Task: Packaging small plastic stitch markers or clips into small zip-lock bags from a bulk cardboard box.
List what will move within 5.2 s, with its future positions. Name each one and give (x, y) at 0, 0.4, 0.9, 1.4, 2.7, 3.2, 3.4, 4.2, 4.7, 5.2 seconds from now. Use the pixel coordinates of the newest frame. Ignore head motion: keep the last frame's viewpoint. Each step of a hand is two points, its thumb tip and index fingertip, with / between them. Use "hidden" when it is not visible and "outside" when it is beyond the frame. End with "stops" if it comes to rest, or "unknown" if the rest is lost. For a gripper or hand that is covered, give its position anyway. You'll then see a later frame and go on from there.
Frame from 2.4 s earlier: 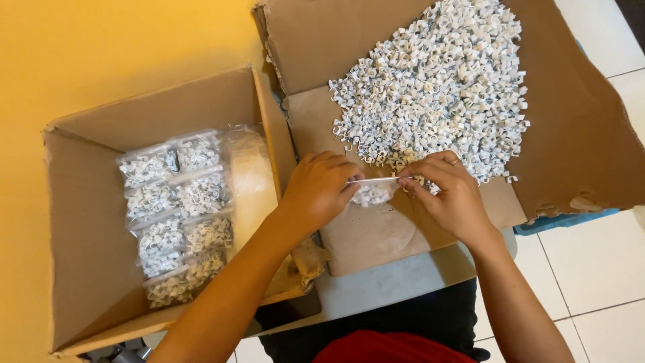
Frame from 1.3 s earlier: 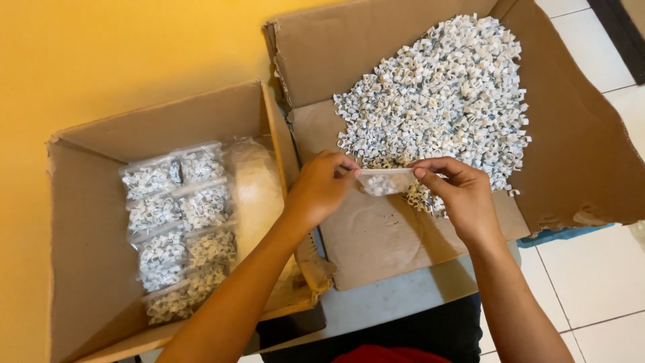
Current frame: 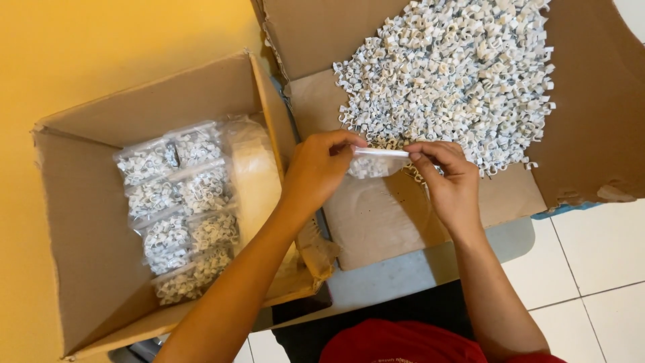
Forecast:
small zip-lock bag of white clips: (377, 163) (376, 164) (377, 164) (378, 162) (376, 163) (378, 166) (377, 165) (382, 169) (386, 173) (386, 175)
left hand: (356, 148)/(368, 144) (353, 161)/(361, 152) (353, 157)/(356, 155) (351, 151)/(360, 143) (356, 162)/(359, 151) (352, 162)/(354, 159) (354, 157)/(356, 154) (356, 153)/(365, 147) (361, 166)/(371, 164) (364, 181)/(362, 172)
right hand: (411, 155)/(409, 146) (399, 162)/(402, 147) (405, 156)/(404, 148) (409, 154)/(413, 146) (401, 159)/(400, 145) (404, 159)/(403, 151) (406, 159)/(411, 151) (414, 157)/(419, 146) (410, 163)/(412, 147) (404, 158)/(401, 149)

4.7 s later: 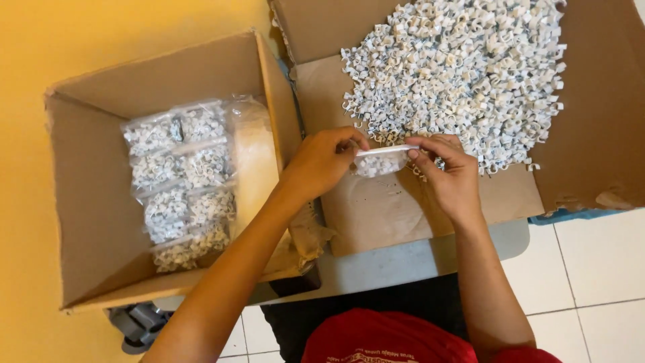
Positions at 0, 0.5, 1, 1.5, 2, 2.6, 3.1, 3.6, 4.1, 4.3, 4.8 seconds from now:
small zip-lock bag of white clips: (381, 161) (381, 164) (366, 155) (367, 166) (369, 161) (371, 161) (373, 162) stops
left hand: (356, 151)/(367, 151) (358, 167)/(357, 158) (350, 171)/(347, 164) (352, 183)/(351, 178) (350, 170)/(350, 164) (345, 171)/(346, 166) (346, 172)/(337, 166) (349, 171)/(345, 163) (352, 171)/(346, 164) stops
right hand: (407, 153)/(410, 137) (401, 148)/(399, 139) (393, 160)/(390, 155) (393, 172)/(395, 163) (393, 168)/(396, 165) (396, 166)/(398, 162) (400, 162)/(406, 161) (400, 161)/(402, 154) stops

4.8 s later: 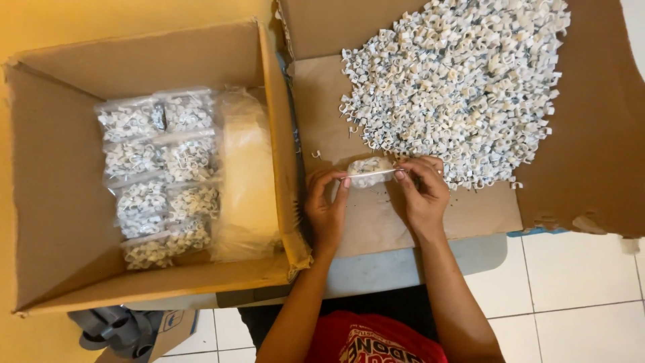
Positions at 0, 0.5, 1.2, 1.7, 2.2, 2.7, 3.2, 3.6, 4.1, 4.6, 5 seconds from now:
small zip-lock bag of white clips: (371, 171) (364, 179) (360, 179) (367, 183) (363, 184) (363, 185) (366, 183) (368, 183) stops
left hand: (347, 178)/(343, 174) (337, 177)/(330, 173) (336, 178)/(332, 174) (340, 182)/(335, 179) (336, 181)/(331, 179) (338, 181)/(334, 180) (339, 180)/(335, 180) (340, 179)/(341, 179) (350, 183)/(346, 177) stops
right hand: (396, 170)/(398, 163) (396, 174)/(403, 165) (389, 172)/(389, 168) (398, 172)/(414, 166) (388, 176)/(399, 156) (390, 177)/(390, 173) (398, 172)/(400, 168) (399, 172)/(396, 172) (394, 174)/(396, 168) (388, 178)/(391, 173) (389, 179)/(392, 174)

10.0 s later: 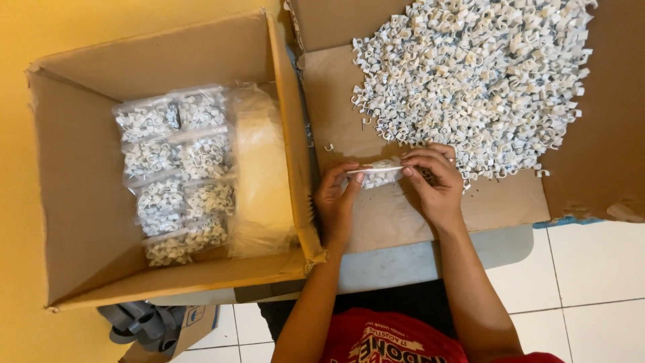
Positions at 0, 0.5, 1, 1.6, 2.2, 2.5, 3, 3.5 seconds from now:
small zip-lock bag of white clips: (379, 173) (387, 175) (378, 176) (380, 176) (384, 177) (384, 175) (384, 175) (395, 173)
left hand: (361, 173)/(354, 164) (366, 175)/(363, 167) (361, 174)/(357, 166) (371, 174)/(360, 166) (371, 173)/(365, 166) (362, 170)/(362, 164) (362, 172)/(360, 168) (381, 177)/(378, 167)
right hand: (402, 168)/(403, 163) (413, 163)/(411, 167) (393, 173)/(392, 167) (394, 174)/(395, 168) (401, 170)/(400, 168) (404, 167)/(403, 164) (407, 164)/(411, 152) (416, 159)/(423, 155)

